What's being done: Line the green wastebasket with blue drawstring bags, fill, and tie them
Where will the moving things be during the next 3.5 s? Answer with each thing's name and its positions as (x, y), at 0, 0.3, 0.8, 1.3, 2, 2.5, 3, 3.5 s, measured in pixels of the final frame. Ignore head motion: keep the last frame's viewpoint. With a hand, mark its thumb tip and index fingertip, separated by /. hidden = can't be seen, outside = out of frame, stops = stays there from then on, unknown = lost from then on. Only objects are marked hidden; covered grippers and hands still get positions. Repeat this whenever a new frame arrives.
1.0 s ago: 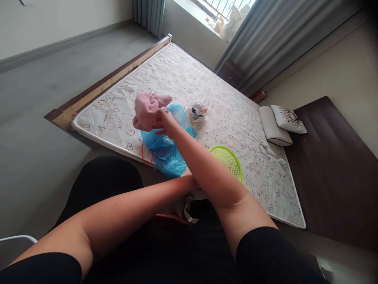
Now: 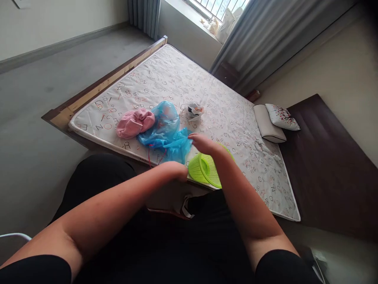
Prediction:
green plastic wastebasket: (207, 168) (233, 164) stops
blue drawstring bin liner: (203, 139) (209, 137) (217, 143) (225, 147) (221, 150) (220, 150) (217, 154) (211, 144)
left hand: (202, 165)/(201, 165) (200, 148)/(201, 150) (198, 137)/(208, 140) (203, 135)/(217, 141) (200, 135)/(215, 141) (200, 138)/(211, 143) (205, 148)/(202, 149) unknown

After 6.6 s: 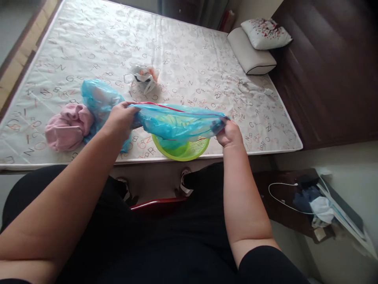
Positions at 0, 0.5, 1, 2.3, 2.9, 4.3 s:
green plastic wastebasket: (180, 142) (180, 142) (180, 142) (180, 142) (180, 142) (165, 149)
blue drawstring bin liner: (179, 124) (175, 129) (177, 145) (181, 140) (177, 137) (165, 146)
left hand: (140, 108)/(138, 103) (141, 112)/(146, 110) (147, 138)/(153, 137) (155, 132)/(153, 136) (144, 127)/(144, 117) (151, 131)/(143, 130)
right hand: (218, 116)/(222, 115) (213, 123)/(214, 126) (207, 137)/(207, 141) (207, 137)/(210, 138) (206, 126)/(207, 120) (189, 118)/(190, 121)

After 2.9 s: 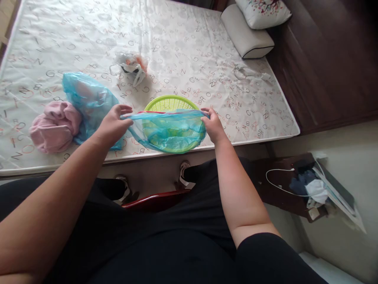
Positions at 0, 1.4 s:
green plastic wastebasket: (174, 124) (156, 145)
blue drawstring bin liner: (170, 130) (158, 141)
left hand: (134, 122)/(133, 111) (141, 126)/(133, 126)
right hand: (200, 117)/(200, 111) (182, 110)/(183, 113)

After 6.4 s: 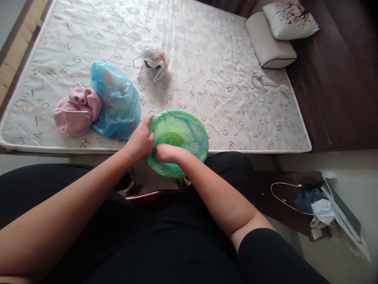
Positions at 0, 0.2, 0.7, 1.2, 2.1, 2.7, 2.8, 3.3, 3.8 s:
green plastic wastebasket: (177, 143) (176, 143) (172, 136) (172, 136) (172, 137) (172, 140) (172, 141) (164, 139) (166, 142)
blue drawstring bin liner: (178, 140) (177, 140) (172, 140) (172, 139) (172, 140) (174, 142) (173, 143) (164, 140) (166, 144)
left hand: (154, 134)/(156, 115) (153, 133)/(156, 115) (147, 120)/(145, 106) unknown
right hand: (155, 155)/(155, 158) (170, 152)/(170, 153) (183, 112)/(180, 113) (203, 108)/(200, 110) (193, 115)/(193, 116) (196, 74)/(191, 85) (174, 71)/(176, 80) (151, 76)/(159, 76) (166, 51)/(163, 50)

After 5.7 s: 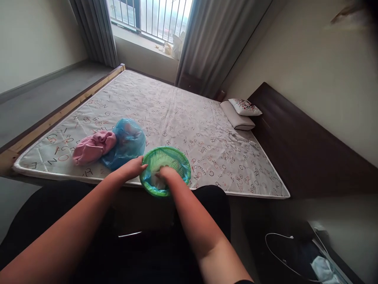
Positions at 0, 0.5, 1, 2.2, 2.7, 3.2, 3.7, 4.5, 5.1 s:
green plastic wastebasket: (165, 170) (156, 174) (162, 172) (166, 154) (165, 155) (164, 161) (161, 167) (149, 160) (152, 156)
blue drawstring bin liner: (167, 172) (163, 176) (166, 175) (169, 158) (168, 159) (166, 164) (161, 171) (145, 163) (136, 154)
small white bag of trash: (158, 177) (161, 176) (163, 173) (167, 157) (165, 158) (163, 167) (163, 173) (156, 162) hidden
left hand: (148, 166)/(146, 164) (147, 158)/(148, 162) (143, 161)/(143, 162) (147, 158)/(141, 158) (144, 158)/(140, 158) (138, 156)/(135, 153) (150, 159)/(150, 148) (155, 162)/(150, 151) (155, 167)/(153, 151)
right hand: (155, 172)/(159, 167) (179, 156)/(178, 153) unknown

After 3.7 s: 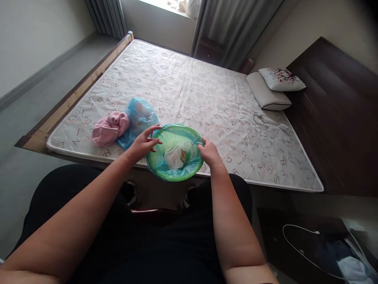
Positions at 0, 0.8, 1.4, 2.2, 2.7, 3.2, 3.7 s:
green plastic wastebasket: (175, 152) (162, 143) (165, 139) stops
blue drawstring bin liner: (175, 155) (158, 146) (148, 136) (152, 136) (153, 135) (157, 136) (157, 134)
small white bag of trash: (177, 156) (170, 145) hidden hidden hidden hidden hidden
left hand: (163, 142)/(163, 130) (168, 145)/(163, 133) (168, 150)/(166, 133) (170, 151)/(172, 136) (175, 155)/(177, 149) (177, 152)/(177, 155) (166, 144)/(169, 144)
right hand: (199, 147)/(195, 139) (188, 138)/(188, 132) (186, 143)/(182, 140) (183, 143)/(184, 143) (184, 139)/(183, 137) (188, 132)/(176, 129) (175, 146)/(171, 124)

